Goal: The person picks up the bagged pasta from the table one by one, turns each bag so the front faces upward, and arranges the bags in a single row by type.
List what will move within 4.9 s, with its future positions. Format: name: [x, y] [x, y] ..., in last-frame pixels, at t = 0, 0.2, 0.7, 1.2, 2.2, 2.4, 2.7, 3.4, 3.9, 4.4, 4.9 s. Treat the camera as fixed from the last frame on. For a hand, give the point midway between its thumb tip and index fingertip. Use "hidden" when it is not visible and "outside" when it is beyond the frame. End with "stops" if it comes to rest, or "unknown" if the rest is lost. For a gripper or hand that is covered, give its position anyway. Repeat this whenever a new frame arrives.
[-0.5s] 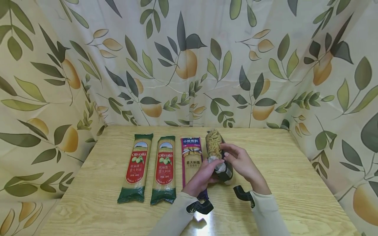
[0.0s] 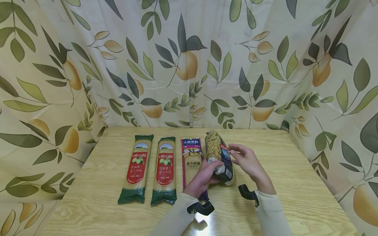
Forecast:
Agnesi short pasta bag with blue label: [219, 157] [219, 158] [219, 157] [219, 158] [221, 157] [222, 157] [223, 158] [225, 160] stops
right hand: [236, 147] [238, 148] [240, 152] [238, 154] [234, 154] [235, 153] [237, 153] [242, 152] [241, 154] stops

